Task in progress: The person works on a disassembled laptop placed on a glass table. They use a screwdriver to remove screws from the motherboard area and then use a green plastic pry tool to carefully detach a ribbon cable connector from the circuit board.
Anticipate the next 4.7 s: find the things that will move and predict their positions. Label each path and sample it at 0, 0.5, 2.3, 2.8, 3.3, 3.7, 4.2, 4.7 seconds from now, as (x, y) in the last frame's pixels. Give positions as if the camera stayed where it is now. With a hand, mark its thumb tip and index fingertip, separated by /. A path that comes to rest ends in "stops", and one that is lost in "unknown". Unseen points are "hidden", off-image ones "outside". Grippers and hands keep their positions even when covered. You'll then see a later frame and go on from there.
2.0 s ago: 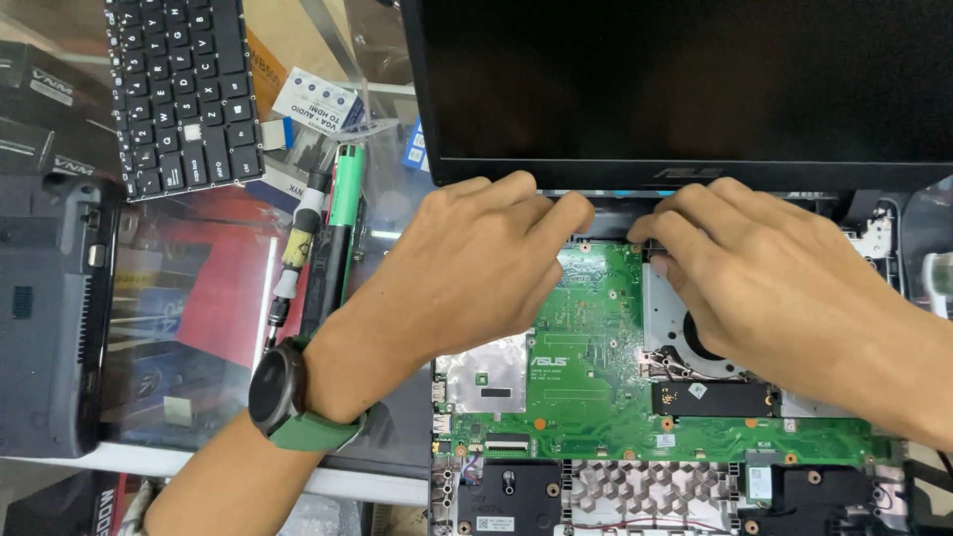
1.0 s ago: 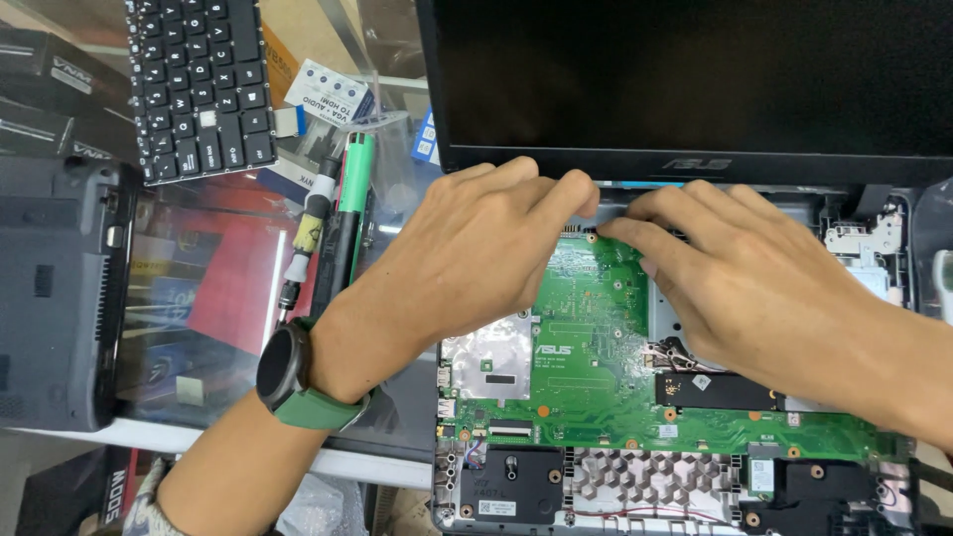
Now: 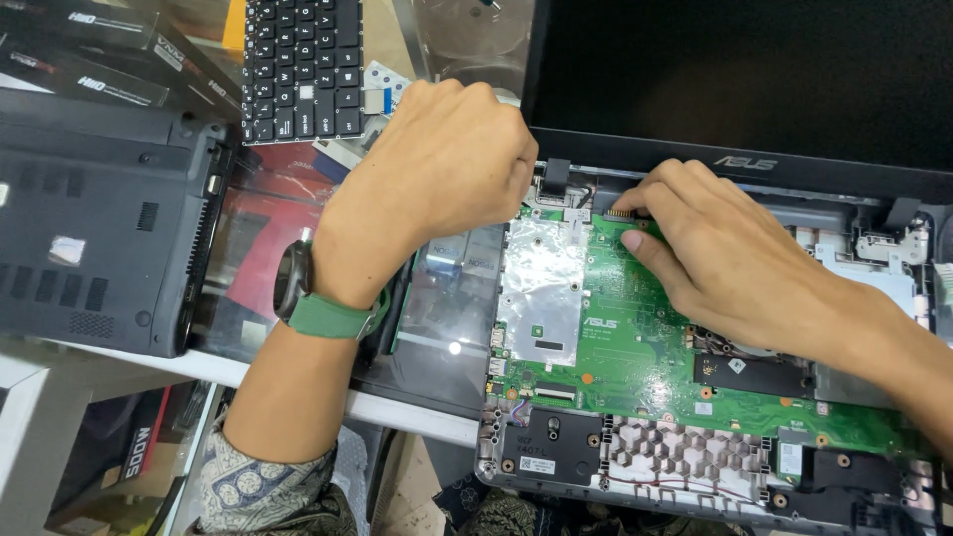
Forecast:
green and black battery pack: (396, 305) (396, 305) (396, 305) (419, 232) (395, 249) (809, 403) (915, 282) (768, 185)
left hand: (489, 160)/(475, 186) (490, 168)/(480, 195) (367, 270)/(324, 243) (417, 270)/(374, 245) (386, 266)/(346, 238) (623, 440)/(632, 374) (787, 294)/(818, 233) (667, 182)/(692, 146)

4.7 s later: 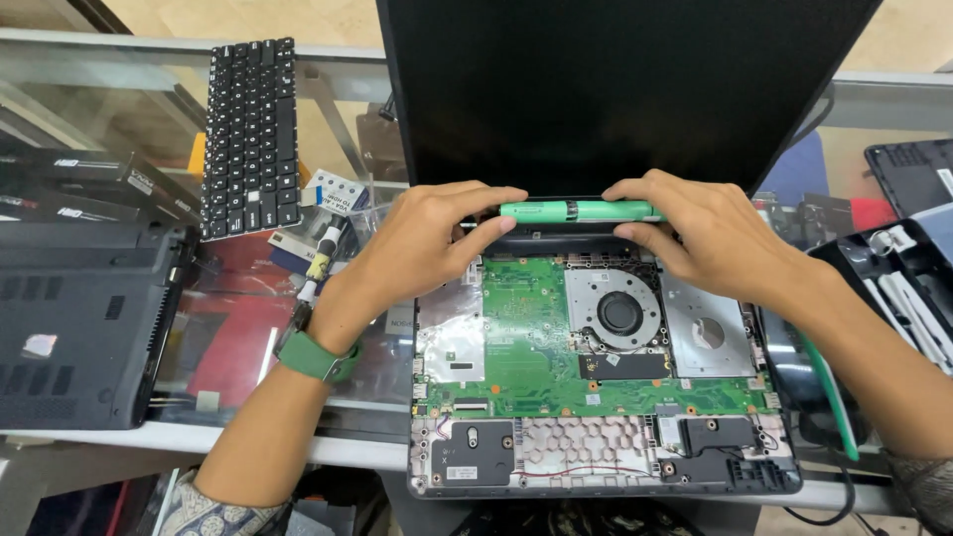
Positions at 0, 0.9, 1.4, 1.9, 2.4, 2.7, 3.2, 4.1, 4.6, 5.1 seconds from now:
green and black battery pack: (572, 213) (560, 230) (568, 233) (562, 238) stops
left hand: (510, 220)/(524, 195) (498, 241)/(502, 221) (501, 245)/(509, 223) (483, 266)/(490, 227) (475, 267)/(487, 229) (478, 268)/(486, 229) (485, 265)/(492, 225) (496, 248)/(479, 252) (470, 260)/(472, 259) (508, 279)/(519, 278)
right hand: (622, 228)/(610, 194) (612, 238)/(605, 217) (616, 236)/(612, 218) (612, 251)/(617, 227) (609, 253)/(615, 226) (609, 253)/(614, 227) (611, 252)/(616, 228) (613, 241)/(601, 224) (610, 235)/(600, 224) (607, 236)/(600, 223)

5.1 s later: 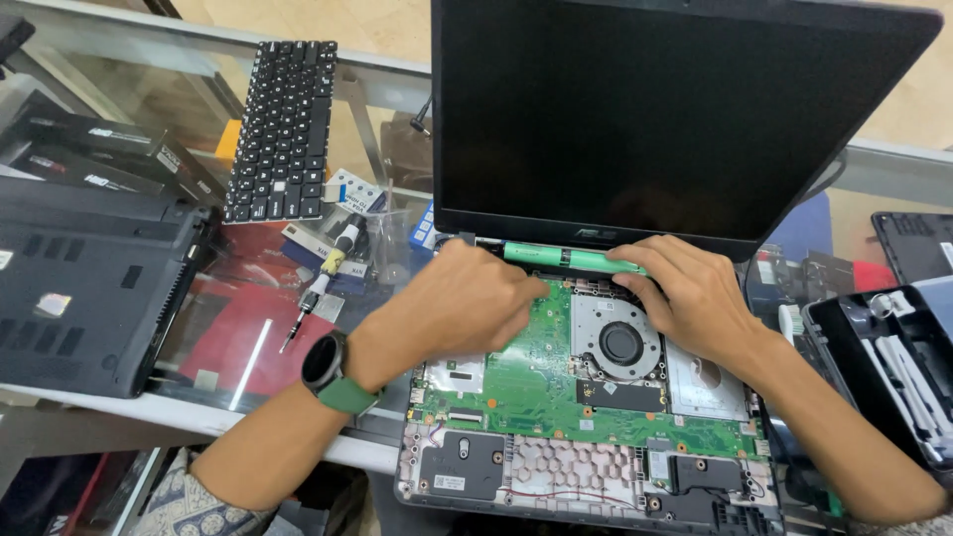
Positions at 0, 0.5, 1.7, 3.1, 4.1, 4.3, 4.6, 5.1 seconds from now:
left hand: (516, 299)/(525, 298) (540, 301)/(567, 300) (428, 260)/(441, 272) (433, 267)/(432, 274) (473, 254)/(459, 263) (486, 249)/(457, 270) (486, 256)/(474, 267) (487, 255)/(498, 244)
right hand: (615, 268)/(609, 255) (615, 269)/(610, 255) (616, 281)/(619, 254) (616, 282)/(618, 253) (618, 276)/(625, 252) (618, 277)/(627, 253) stops

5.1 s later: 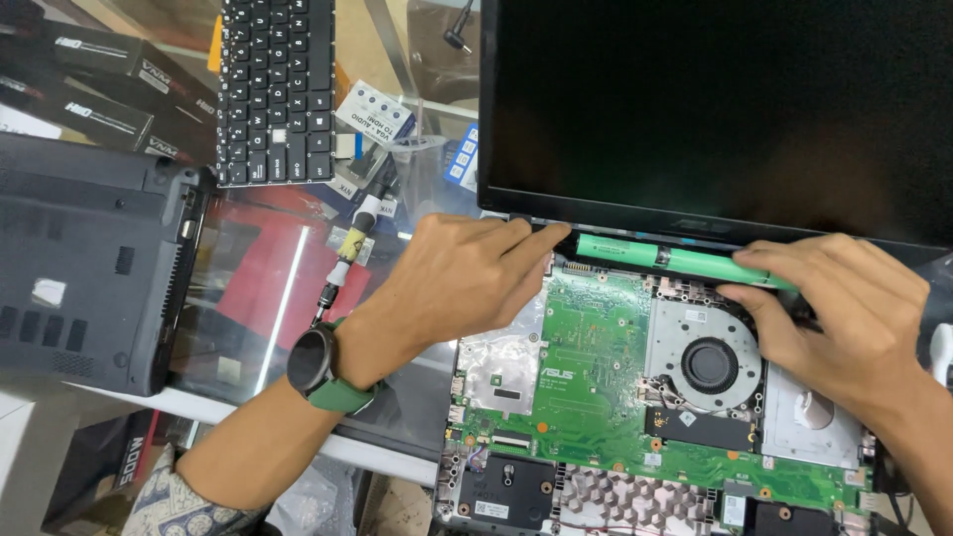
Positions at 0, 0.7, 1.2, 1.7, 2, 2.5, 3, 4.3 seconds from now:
green and black battery pack: (666, 259) (652, 294) (688, 287) (684, 291) (670, 292) (655, 295) (699, 355) (699, 355)
left hand: (540, 248)/(556, 234) (524, 247)/(527, 244) (502, 243)/(556, 231) (516, 258)/(534, 247) (533, 296)/(528, 263) (526, 271)/(477, 291) (513, 261)/(494, 293) (514, 275)/(497, 265)
right hand: (720, 277)/(744, 256) (723, 282)/(728, 263) (762, 273)/(765, 259) (759, 274)/(763, 257) (746, 277)/(747, 263) (718, 289)/(731, 265) (548, 308)/(557, 286) (542, 269)/(550, 262)

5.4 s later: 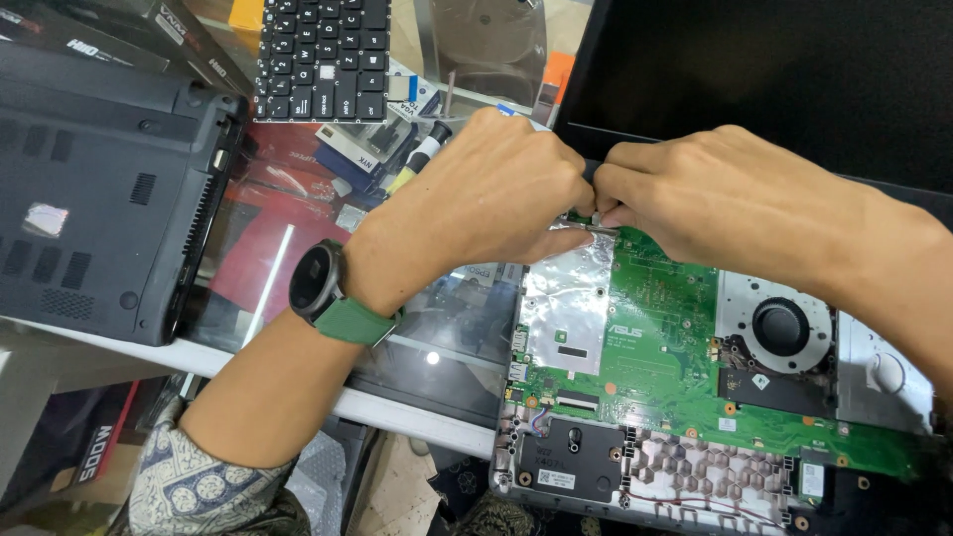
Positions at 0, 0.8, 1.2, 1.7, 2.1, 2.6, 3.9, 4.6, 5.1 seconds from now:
green and black battery pack: hidden (736, 207) (748, 227) outside (271, 77) (341, 196) (388, 173) stops
left hand: (586, 239)/(558, 215) (596, 218)/(574, 218) (592, 210)/(565, 222) (594, 212)/(576, 218) (594, 224)/(595, 220) (582, 226)/(572, 227) (594, 224)/(569, 230) (594, 219)/(577, 223) (600, 214)/(588, 214)
right hand: (613, 211)/(637, 209) (713, 227)/(732, 189) (710, 235)/(732, 193) outside outside (388, 100)/(417, 108) (639, 196)/(656, 205) (632, 196)/(652, 207) (631, 206)/(640, 210)

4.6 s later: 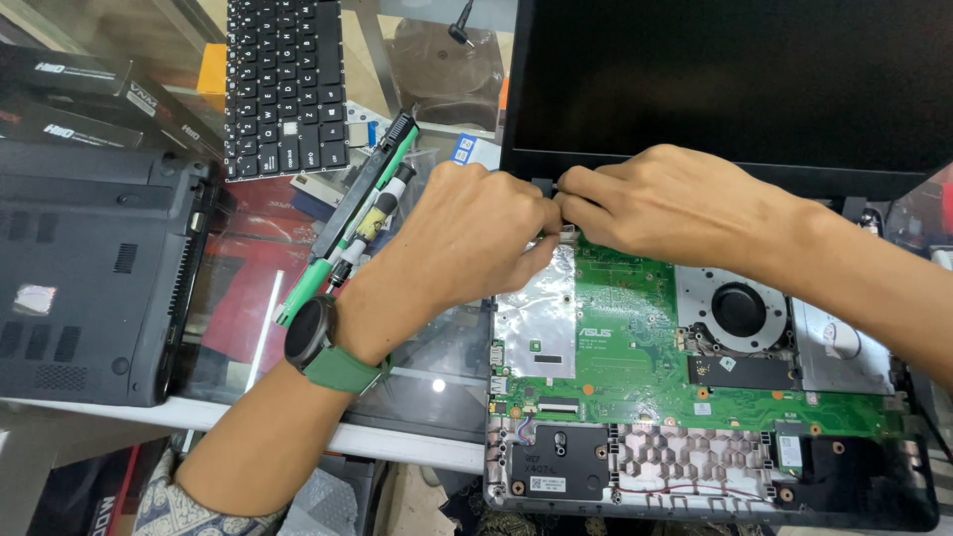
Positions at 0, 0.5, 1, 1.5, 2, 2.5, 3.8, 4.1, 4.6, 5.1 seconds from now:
left hand: (547, 231)/(532, 236) (550, 226)/(540, 227) (549, 227)/(533, 226) (547, 222)/(529, 224) (539, 232)/(538, 221) (539, 246)/(533, 230) (536, 244)/(531, 229) (536, 243)/(524, 234) (552, 210)/(547, 200) (545, 212)/(562, 188)
right hand: (579, 206)/(599, 213) (580, 215)/(590, 217) (582, 204)/(600, 213) (584, 207)/(585, 217) (567, 238)/(560, 219) (593, 212)/(580, 227) (617, 214)/(587, 222) (615, 200)/(596, 214) (589, 182)/(577, 185) (620, 209)/(602, 193)

